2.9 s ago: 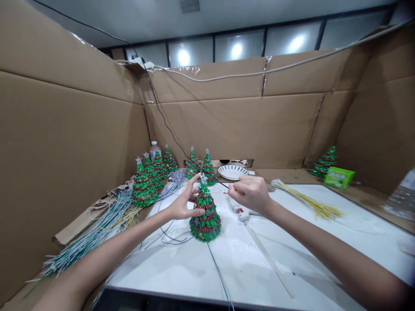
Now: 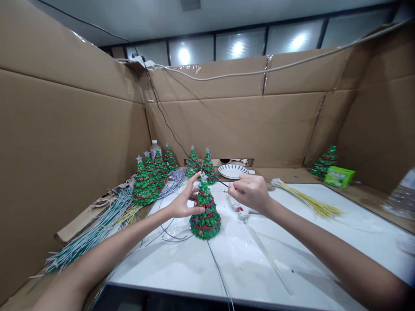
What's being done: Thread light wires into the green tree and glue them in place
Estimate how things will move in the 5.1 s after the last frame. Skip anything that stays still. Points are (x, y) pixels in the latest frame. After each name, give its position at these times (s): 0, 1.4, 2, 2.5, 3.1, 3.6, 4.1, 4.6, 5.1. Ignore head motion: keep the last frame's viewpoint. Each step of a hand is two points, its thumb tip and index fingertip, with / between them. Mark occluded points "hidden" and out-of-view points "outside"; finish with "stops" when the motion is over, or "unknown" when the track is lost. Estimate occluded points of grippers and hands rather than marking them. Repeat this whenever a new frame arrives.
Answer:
wooden-handled awl: (226, 192) (226, 191) (223, 193) (219, 193) (218, 193) (259, 186) (282, 211) (281, 222) (281, 222)
white hot glue gun with red trigger: (241, 211) (241, 211) (241, 211) (241, 211) (241, 211) (241, 211) (241, 211) (238, 205) (243, 200)
right hand: (232, 182)/(241, 196) (232, 184)/(243, 197) (229, 186)/(241, 199) (225, 190)/(238, 202) (224, 188)/(238, 199) (271, 189)/(283, 198) (297, 218)/(300, 227) (262, 213)/(246, 204) (255, 199)/(250, 196)

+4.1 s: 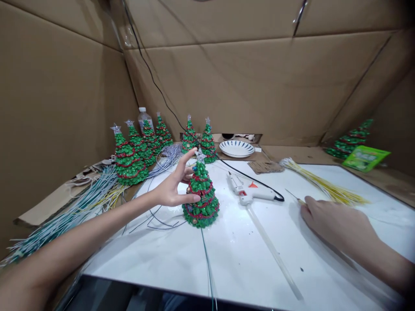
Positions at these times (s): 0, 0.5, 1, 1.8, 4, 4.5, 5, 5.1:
wooden-handled awl: (300, 201) (308, 218) stops
white hot glue gun with red trigger: (246, 193) (243, 192) (253, 190) (237, 195) (238, 181) (246, 191) (289, 191) (296, 191)
right hand: (312, 206)/(314, 218) (269, 198)/(249, 187) (264, 184)/(257, 179) (253, 178)/(260, 177) (260, 173)/(268, 170) (267, 181)/(266, 174) unknown

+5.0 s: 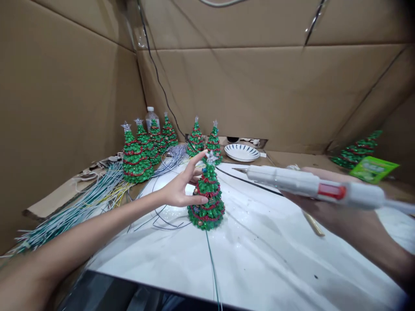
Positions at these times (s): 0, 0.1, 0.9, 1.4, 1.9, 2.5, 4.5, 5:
small green Christmas tree with red garland and star: (207, 198) (208, 197) (225, 204) (217, 183) (187, 155) (194, 164) (212, 198) (211, 200)
white hot glue gun with red trigger: (304, 198) (310, 198) (292, 206) (273, 215) (270, 213) stops
thin teal light wire with white tip: (214, 268) (214, 268) (214, 268) (232, 244) (207, 194) (214, 205) hidden hidden
left hand: (207, 204)/(206, 152) (207, 203)/(206, 151) (217, 165)/(221, 162) (215, 130)/(210, 129) (187, 89)/(189, 64) (208, 91)/(205, 68) (190, 172)/(198, 175) (151, 156)/(159, 156)

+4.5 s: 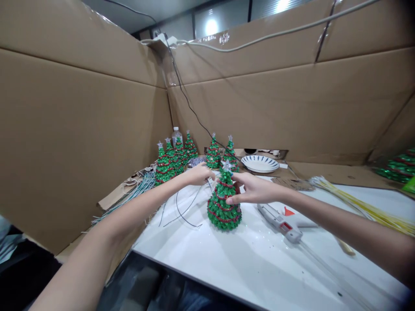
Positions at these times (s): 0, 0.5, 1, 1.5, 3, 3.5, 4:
thin teal light wire with white tip: hidden hidden hidden hidden (312, 87) (397, 61) outside
left hand: (208, 181)/(215, 184) (178, 167)/(183, 167) (201, 180)/(199, 179) (211, 172)/(209, 169) (248, 134)/(242, 148) (247, 144)/(247, 152) (231, 147)/(230, 151)
right hand: (227, 202)/(222, 189) (227, 203)/(225, 193) (230, 208)/(223, 183) (266, 204)/(251, 172) (245, 112)/(242, 126) (262, 107)/(257, 119) (253, 122)/(259, 137)

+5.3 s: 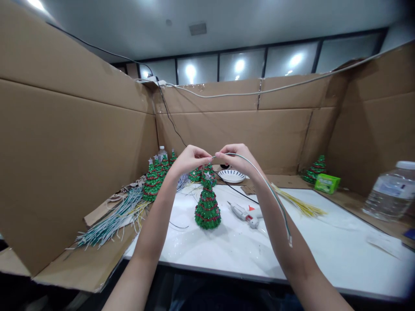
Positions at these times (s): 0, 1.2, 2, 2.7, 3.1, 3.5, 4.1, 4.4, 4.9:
thin teal light wire with white tip: (268, 183) (256, 224) (244, 223) (233, 231) (239, 226) (236, 230) (244, 210) (238, 222) (227, 223)
left hand: (215, 161)/(213, 164) (208, 175)/(211, 175) (208, 176)/(210, 177) (208, 175)/(210, 177) (210, 184)/(221, 171) (221, 192)/(229, 188) (218, 179)/(218, 178) (215, 181)/(218, 177) (216, 185)/(217, 186)
right hand: (217, 154)/(219, 159) (216, 183)/(219, 185) (213, 186)/(218, 188) (215, 185)/(217, 190) (213, 186)/(212, 188) (217, 184)/(215, 187) (210, 180)/(219, 181) (212, 183)/(216, 185) (212, 184)/(214, 186)

